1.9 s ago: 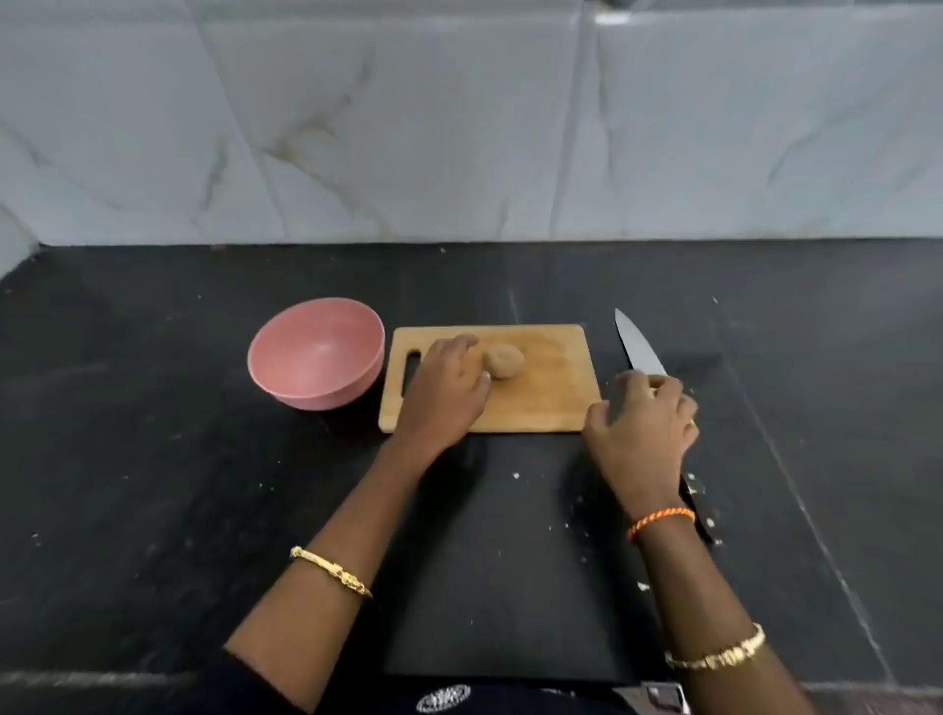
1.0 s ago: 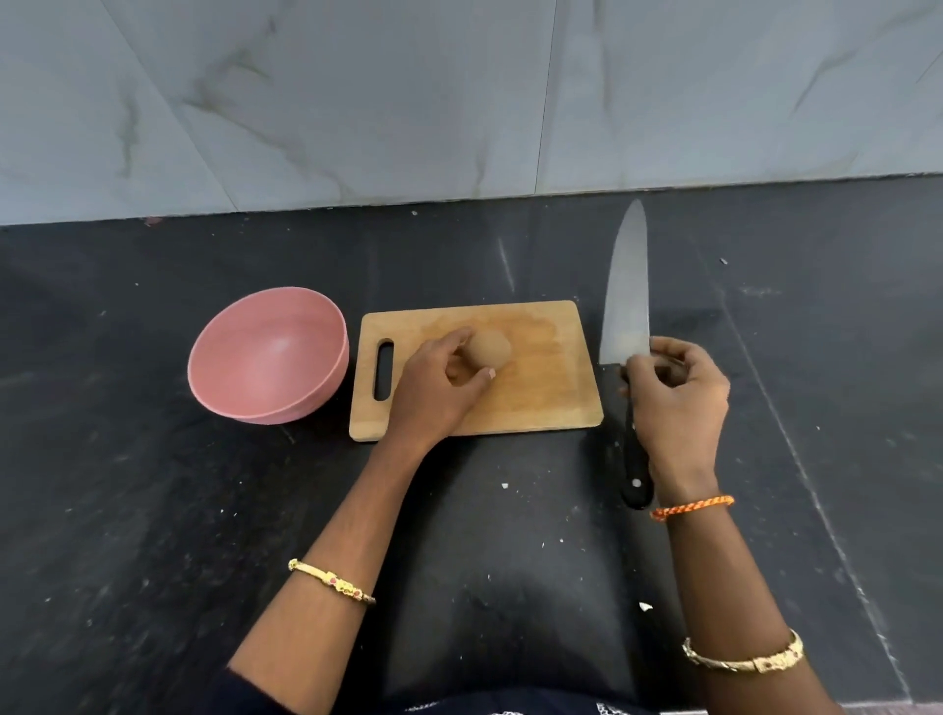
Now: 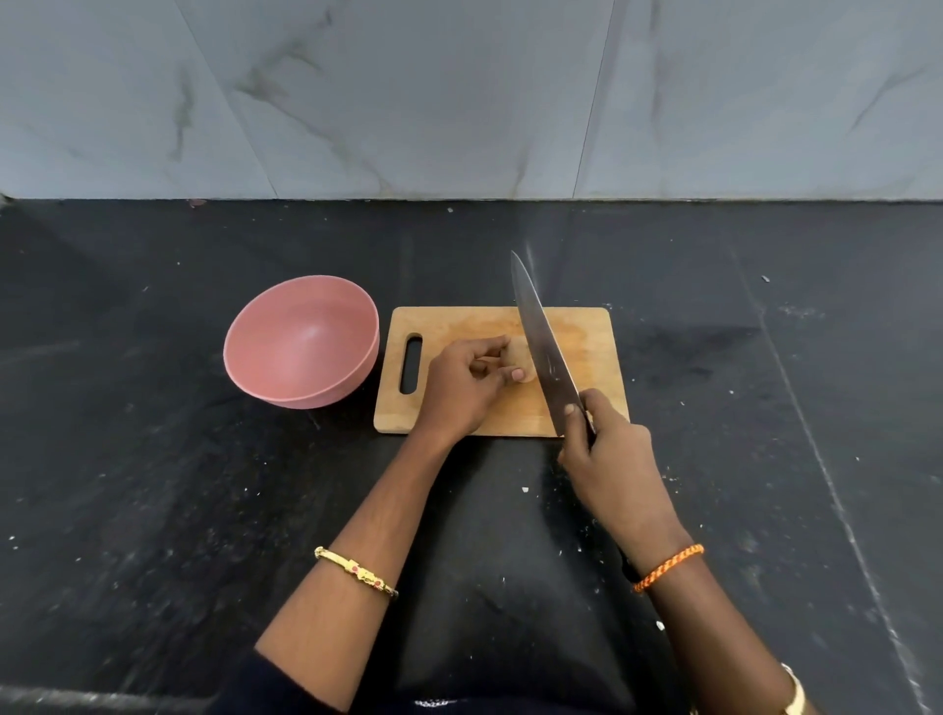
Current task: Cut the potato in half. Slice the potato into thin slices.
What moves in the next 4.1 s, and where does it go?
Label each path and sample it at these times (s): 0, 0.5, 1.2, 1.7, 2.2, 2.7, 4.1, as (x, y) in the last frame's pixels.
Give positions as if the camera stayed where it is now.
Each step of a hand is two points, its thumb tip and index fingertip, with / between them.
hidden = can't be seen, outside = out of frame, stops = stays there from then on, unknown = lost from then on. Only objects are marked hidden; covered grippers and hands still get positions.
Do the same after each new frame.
large kitchen knife with black handle: (563, 392) (546, 377) (543, 410) (586, 380) (582, 281) (585, 313) (580, 372)
small brown potato: (520, 358) (520, 359) (517, 355) (494, 354) (501, 363) (501, 363) (538, 361)
potato half with yellow cut face: hidden hidden (539, 356) (539, 356) (524, 322) (448, 317) (439, 324)
left hand: (525, 367)/(506, 334) (518, 365)/(505, 330) (511, 360)/(504, 328) (500, 370)/(485, 315) (546, 336)/(523, 292) (471, 336)/(457, 279) (550, 375)/(534, 336)
right hand: (570, 403)/(564, 419) (549, 403)/(553, 418) (554, 451)/(552, 443) (589, 384)/(592, 417) (584, 288)/(579, 317) (587, 317)/(583, 348) (581, 360)/(575, 388)

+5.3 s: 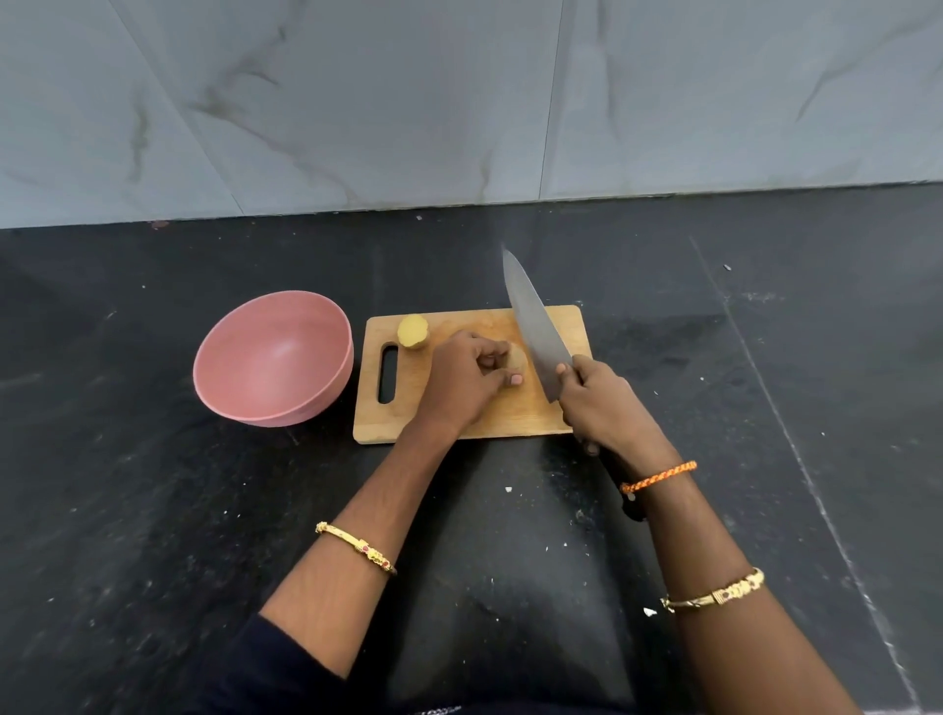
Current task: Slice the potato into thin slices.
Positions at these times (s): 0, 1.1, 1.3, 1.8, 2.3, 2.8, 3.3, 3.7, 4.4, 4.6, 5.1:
large kitchen knife with black handle: (557, 372) (580, 436) (576, 403) (555, 383) (552, 376) (555, 423) (562, 393) (554, 384) (564, 435) (591, 428) (554, 391)
right hand: (560, 361)/(559, 394) (582, 433)/(585, 462) (574, 392)/(576, 421) (551, 372)/(547, 384) (549, 367)/(549, 378) (552, 427)/(561, 444) (559, 386)/(562, 412) (549, 377)/(549, 389) (561, 441)/(567, 455) (592, 429)/(597, 459) (552, 386)/(553, 407)

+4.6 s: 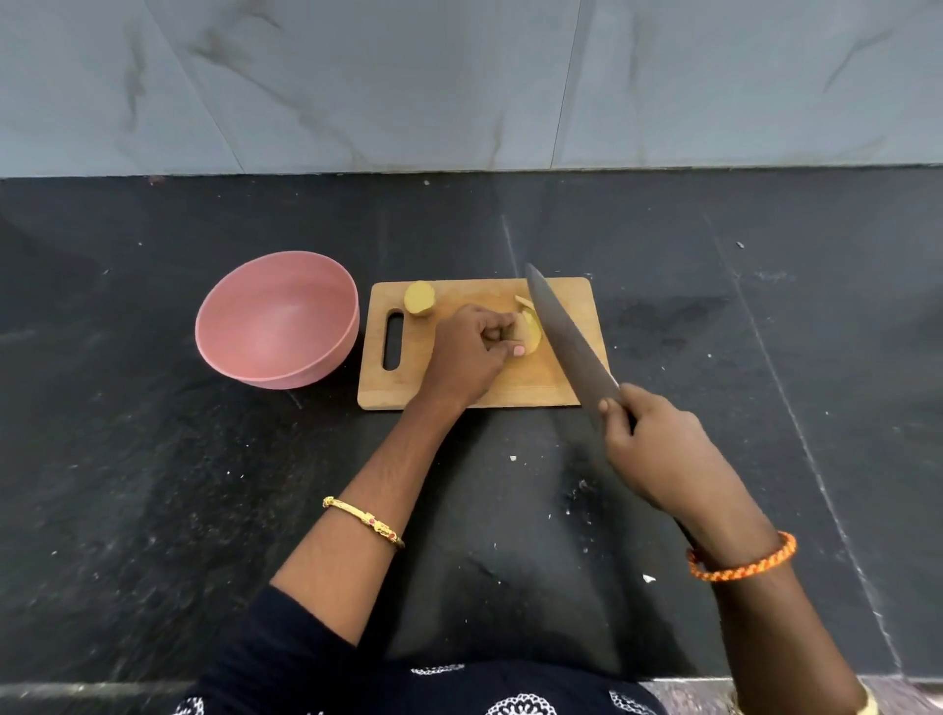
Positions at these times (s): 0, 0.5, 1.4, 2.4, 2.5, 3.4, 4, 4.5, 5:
large kitchen knife with black handle: (600, 398) (562, 362) (569, 416) (557, 351) (554, 351) (567, 410) (552, 363) (534, 340) (575, 391)
right hand: (601, 400)/(604, 429) (561, 357)/(560, 378) (567, 425)/(565, 439) (556, 347)/(553, 362) (552, 347)/(549, 361) (566, 413)/(571, 431) (548, 362)/(548, 377) (537, 354)/(539, 358) (574, 396)/(579, 424)

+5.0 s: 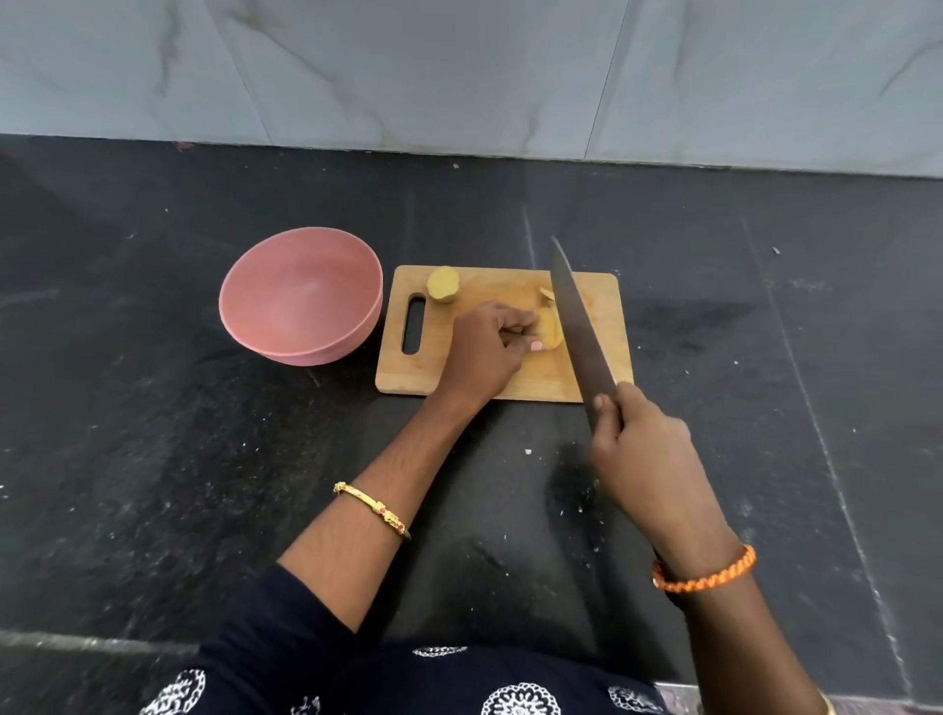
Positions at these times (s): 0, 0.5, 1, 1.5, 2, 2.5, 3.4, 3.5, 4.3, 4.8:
large kitchen knife with black handle: (598, 389) (575, 360) (564, 346) (552, 349) (593, 404) (595, 389) (551, 360) (549, 360) (552, 368) (544, 363)
small brown potato: (538, 329) (536, 329) (537, 329) (533, 331) (539, 325) (537, 329) (514, 333) stops
left hand: (535, 336)/(527, 307) (533, 336)/(527, 311) (534, 337)/(528, 310) (528, 335)/(524, 312) (547, 345)/(533, 304) (544, 342)/(541, 300) (515, 346)/(506, 314) (515, 347)/(505, 312) (516, 349)/(484, 288) (515, 348)/(487, 292)
right hand: (597, 394)/(601, 423) (574, 361)/(576, 382) (563, 349)/(565, 363) (554, 363)/(554, 367) (594, 413)/(603, 448) (596, 391)/(597, 424) (550, 360)/(549, 379) (546, 360)/(547, 376) (549, 370)/(548, 381) (542, 368)/(543, 373)

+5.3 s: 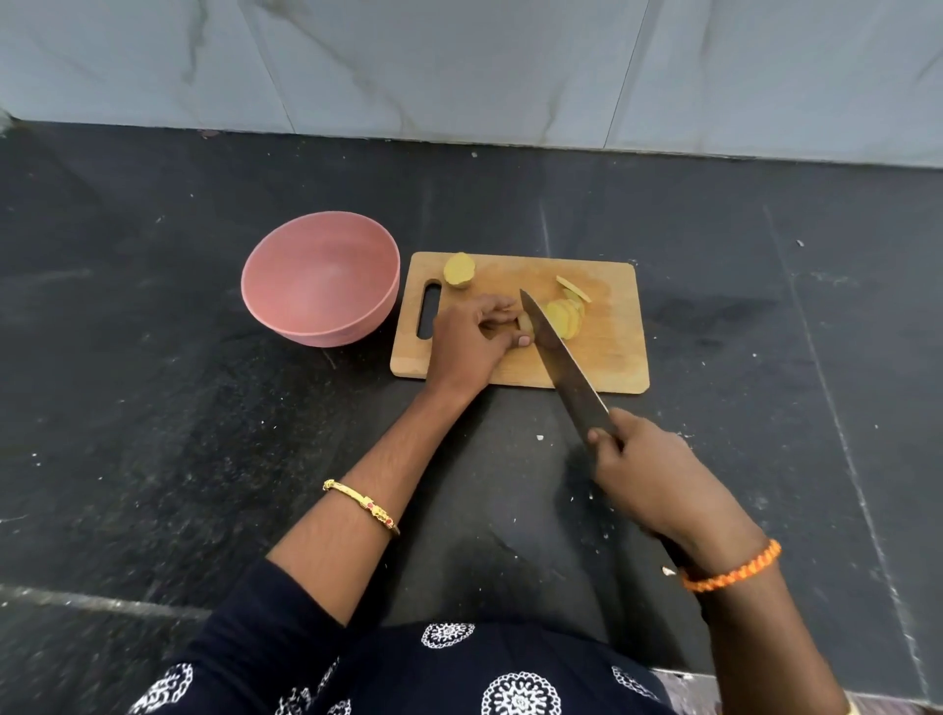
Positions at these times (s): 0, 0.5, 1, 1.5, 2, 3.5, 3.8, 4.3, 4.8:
large kitchen knife with black handle: (591, 417) (577, 379) (569, 363) (562, 376) (606, 409) (554, 361) (565, 400) (641, 398) (651, 377)
left hand: (529, 336)/(514, 296) (528, 338)/(514, 307) (530, 336)/(517, 308) (520, 331)/(516, 304) (525, 334)/(519, 306) (525, 327)/(504, 296) (523, 324)/(507, 302) (517, 325)/(522, 293) (540, 339)/(544, 299)
right hand: (591, 427)/(586, 443) (574, 384)/(571, 400) (566, 369)/(562, 381) (558, 386)/(562, 399) (602, 411)/(602, 437) (553, 386)/(555, 372) (560, 427)/(565, 422) (631, 399)/(627, 419) (647, 380)/(639, 405)

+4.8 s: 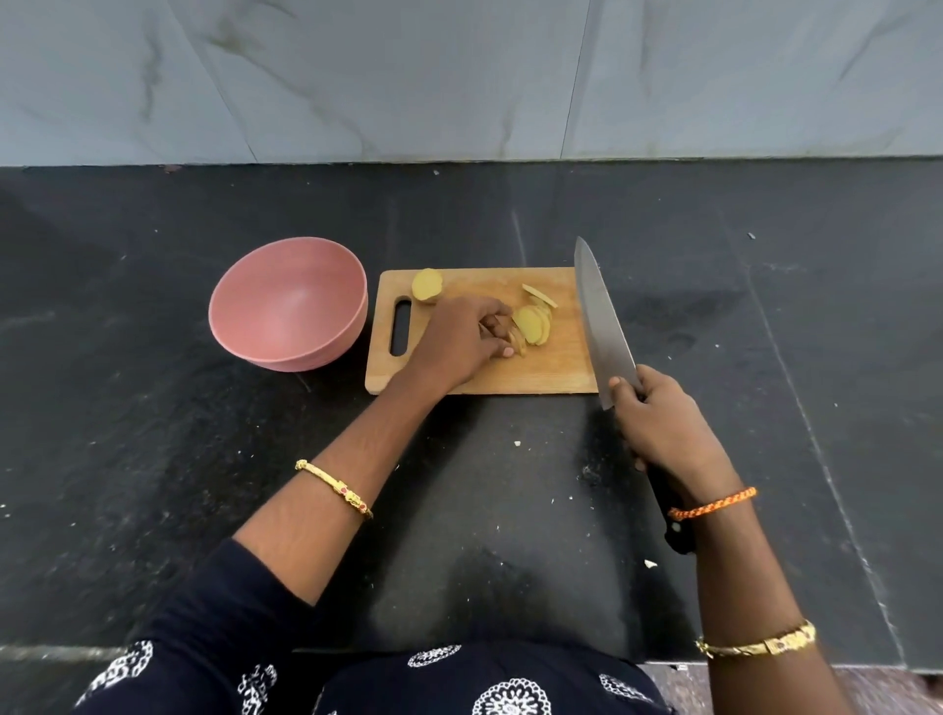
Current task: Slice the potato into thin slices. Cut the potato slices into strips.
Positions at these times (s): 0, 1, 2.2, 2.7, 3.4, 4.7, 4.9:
large kitchen knife with black handle: (619, 374) (598, 373) (608, 373) (589, 371) (601, 366) (556, 381) (575, 412)
small brown potato: (514, 335) (533, 330) (534, 331) (505, 331) stops
left hand: (510, 346)/(511, 307) (526, 339)/(551, 316) (555, 335)/(549, 332) (531, 344)/(510, 285) (506, 342)/(514, 298) (513, 340)/(507, 308) (511, 336)/(504, 304)
right hand: (615, 377)/(610, 403) (592, 374)/(589, 401) (603, 376)/(607, 406) (585, 375)/(591, 405) (596, 372)/(602, 404) (560, 410)/(564, 409) (574, 422)/(577, 440)

